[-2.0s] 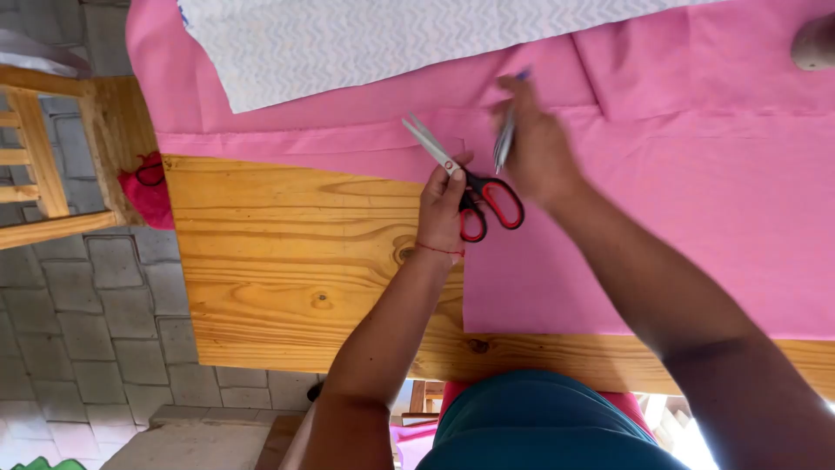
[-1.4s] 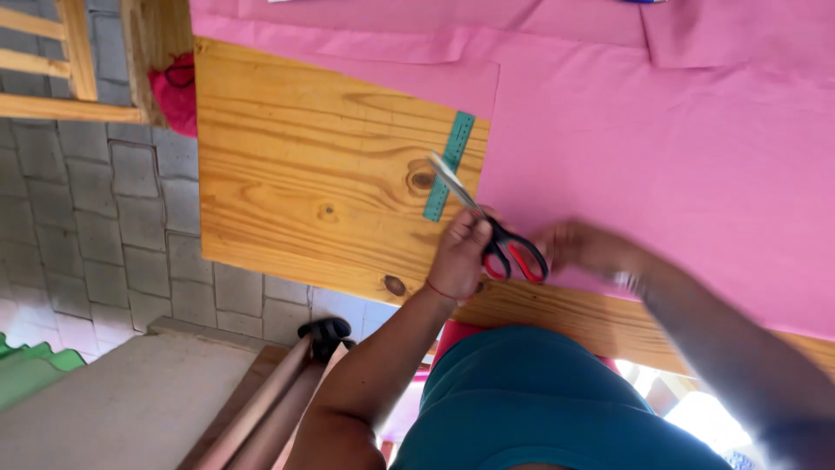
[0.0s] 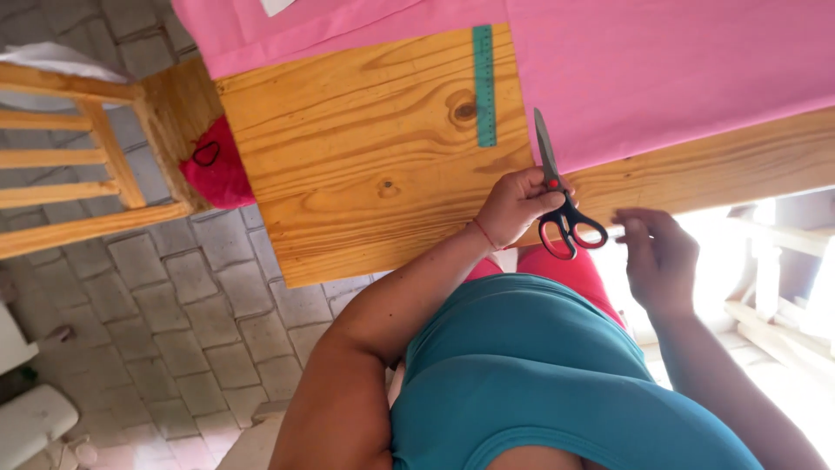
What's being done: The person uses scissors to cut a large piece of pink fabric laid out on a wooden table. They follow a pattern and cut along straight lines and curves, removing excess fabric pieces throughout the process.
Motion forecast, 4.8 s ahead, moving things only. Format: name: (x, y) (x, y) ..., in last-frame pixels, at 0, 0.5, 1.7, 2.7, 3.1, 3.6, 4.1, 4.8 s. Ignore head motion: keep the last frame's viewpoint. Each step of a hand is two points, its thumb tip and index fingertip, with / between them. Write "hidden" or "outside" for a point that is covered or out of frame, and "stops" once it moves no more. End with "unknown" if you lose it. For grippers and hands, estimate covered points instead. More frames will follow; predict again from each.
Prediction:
black and red scissors: (557, 193) (590, 209) (582, 231) (575, 212) (576, 210) (579, 207) (578, 196) (578, 182)
left hand: (568, 196)/(572, 184) (597, 214)/(605, 200) (542, 175)/(544, 184) (561, 172)/(556, 180) (561, 171)/(554, 178) (562, 171)/(556, 178) (563, 172)/(559, 177) (566, 171)/(562, 174)
right hand: (634, 219)/(622, 211) (593, 264)/(567, 254) (575, 256)/(577, 263) (567, 235)/(575, 249) (567, 235)/(579, 248) (570, 236)/(584, 249) (569, 225)/(584, 238) (569, 209)/(584, 223)

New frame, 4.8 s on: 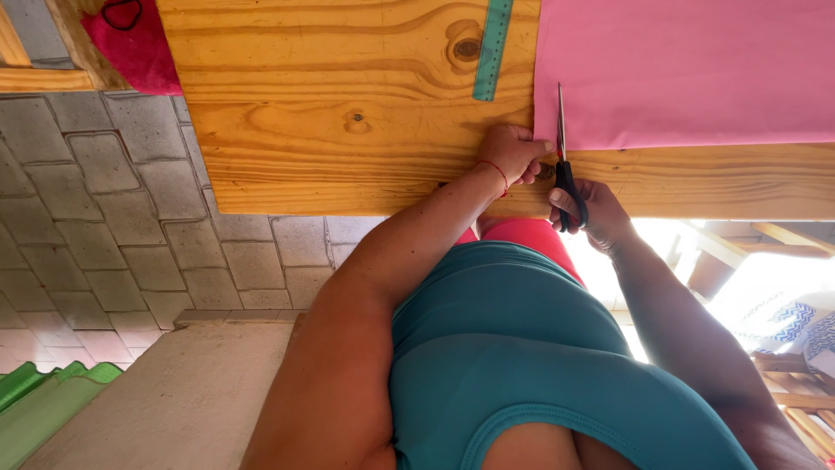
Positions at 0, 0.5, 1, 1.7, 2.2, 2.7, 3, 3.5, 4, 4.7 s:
black and red scissors: (564, 162) (568, 161) (575, 156) (580, 143) (583, 133) (586, 128) (585, 121) (586, 120) (584, 111) (581, 102)
narrow pink fabric strip: hidden (547, 133) (549, 129) (551, 123) (553, 119) (554, 118) (555, 117) stops
right hand: (545, 190)/(556, 207) (550, 190)/(565, 210) (561, 189)/(581, 203) (569, 175)/(588, 191) (573, 165)/(594, 178) (578, 161)/(598, 173) (580, 155)/(601, 167) (581, 155)/(602, 166) (578, 145)/(598, 157) (579, 133)/(592, 148)

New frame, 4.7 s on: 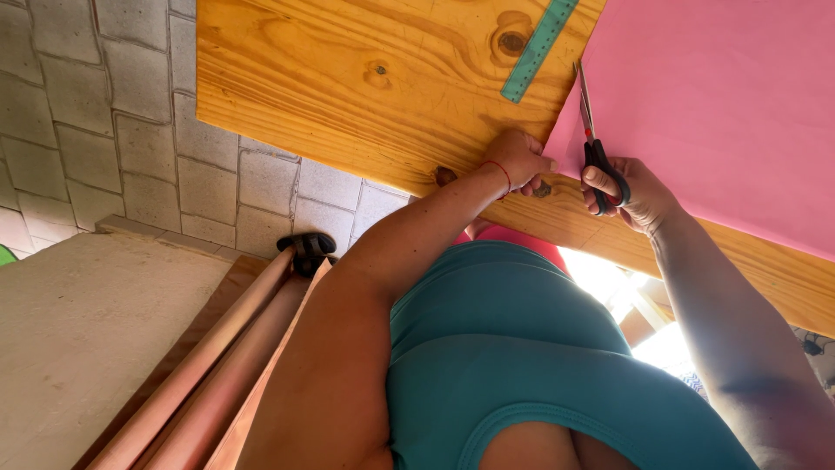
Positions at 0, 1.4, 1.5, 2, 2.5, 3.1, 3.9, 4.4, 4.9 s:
black and red scissors: (592, 141) (541, 139) (539, 138) (539, 143) (546, 134) (547, 132) (546, 132) (546, 134) (556, 119)
narrow pink fabric strip: (565, 141) (490, 108) (487, 114) stops
left hand: (555, 164)/(548, 165) (548, 66)/(537, 69) (557, 71)/(539, 66) (563, 79)/(553, 86) (565, 76)/(558, 87) (566, 74)/(558, 85) (566, 75)/(565, 85) (561, 75)/(563, 86) (570, 76)/(563, 86)
right hand: (581, 169)/(587, 187) (519, 157)/(505, 177) (515, 155)/(503, 175) (512, 162)/(504, 180) (518, 153)/(514, 175) (519, 152)/(517, 175) (519, 153)/(522, 178) (518, 153)/(519, 180) (530, 137)/(524, 163)

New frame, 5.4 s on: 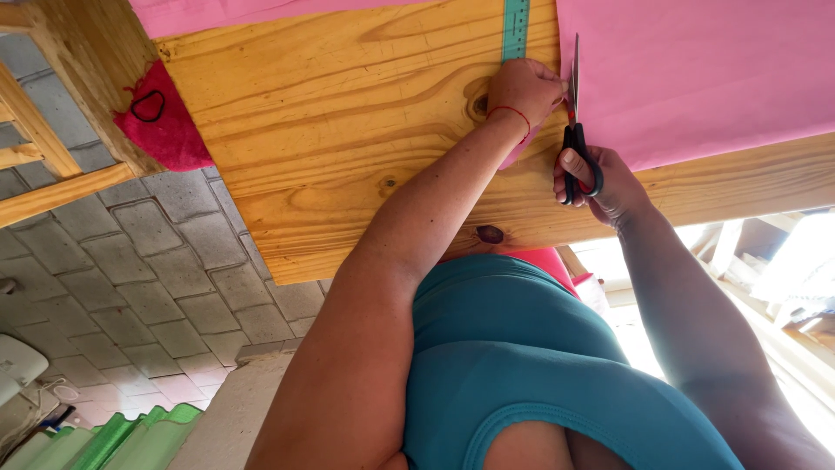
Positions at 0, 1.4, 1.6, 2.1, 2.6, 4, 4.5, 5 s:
black and red scissors: (574, 124) (573, 96) (573, 90) (574, 80) (575, 78) (596, 200) (635, 194) (573, 157)
narrow pink fabric strip: (514, 154) (518, 152) (517, 152) (518, 151) (518, 151) (529, 76) (512, 97) (464, 47)
left hand: (562, 90)/(563, 98) (557, 91)/(565, 98) (556, 92)/(563, 97) (560, 93)/(563, 96) (560, 92)/(563, 96) outside/(520, 15) (493, 60)/(507, 59) (556, 26)/outside
right hand: (562, 151)/(560, 174) (560, 121)/(557, 152) (558, 116)/(559, 145) (559, 104)/(561, 137) (559, 102)/(562, 135) (587, 237)/(588, 247) (620, 231)/(621, 241) (555, 190)/(543, 202)

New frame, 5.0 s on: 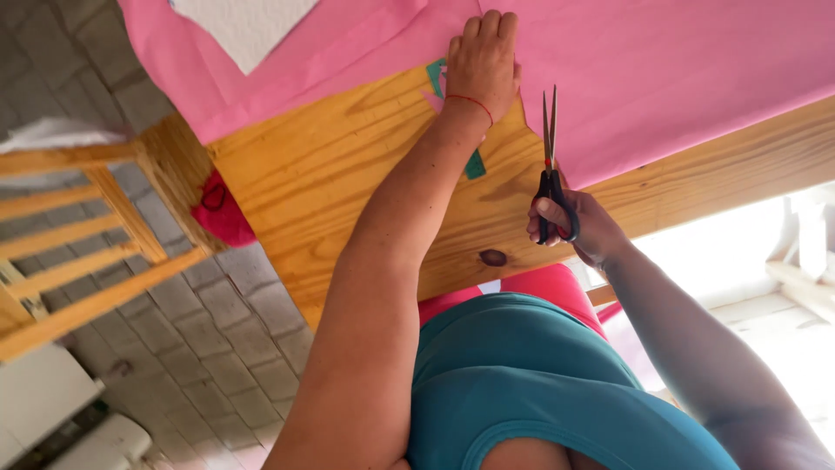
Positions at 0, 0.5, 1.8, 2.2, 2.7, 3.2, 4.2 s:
black and red scissors: (549, 170) (506, 165) (466, 82) (460, 63) (468, 54) (470, 53) (482, 43)
narrow pink fabric strip: (436, 101) (471, 125) (445, 74) (445, 69) (461, 87) (462, 85) (467, 66)
left hand: (511, 66)/(510, 36) (486, 37)/(496, 42) (492, 29)/(486, 23) (495, 35)/(496, 29) (491, 44)/(493, 41) (485, 48)/(486, 43) (479, 36)/(476, 33)
right hand: (537, 202)/(534, 217) (484, 189)/(478, 204) (445, 84)/(429, 111) (432, 55)/(414, 80) (440, 43)/(421, 69) (443, 44)/(424, 70) (462, 35)/(437, 63)

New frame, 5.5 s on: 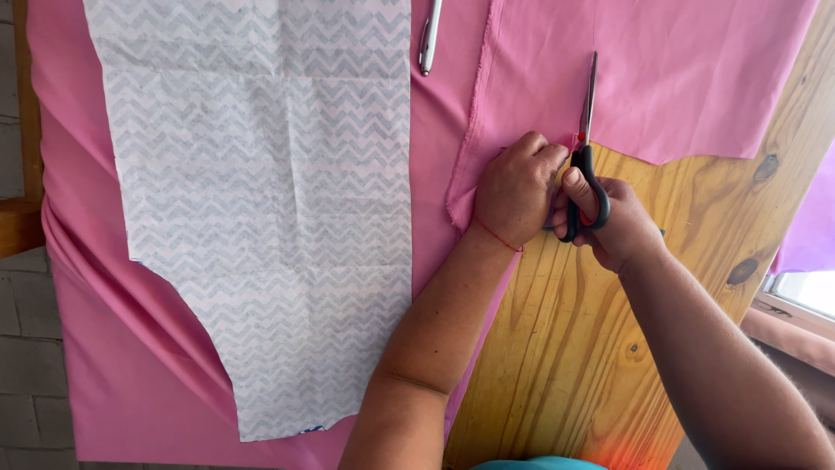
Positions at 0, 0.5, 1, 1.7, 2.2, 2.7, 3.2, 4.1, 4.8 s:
black and red scissors: (583, 148) (591, 133) (600, 119) (605, 100) (607, 85) (611, 67) (612, 53) (618, 28) (610, 15)
left hand: (563, 167)/(554, 174) (558, 163)/(558, 170) (557, 164)/(554, 174) (553, 163)/(553, 176) (547, 164)/(552, 176) (542, 167)/(550, 178) (545, 167)/(553, 175) (545, 168)/(547, 182) (534, 171)/(540, 186)
right hand: (565, 164)/(556, 204) (575, 153)/(572, 189) (581, 143)/(581, 182) (586, 128)/(592, 165) (589, 110)/(593, 151) (595, 94)/(599, 140) (600, 80)/(604, 126) (604, 60)/(615, 100) (599, 47)/(609, 86)

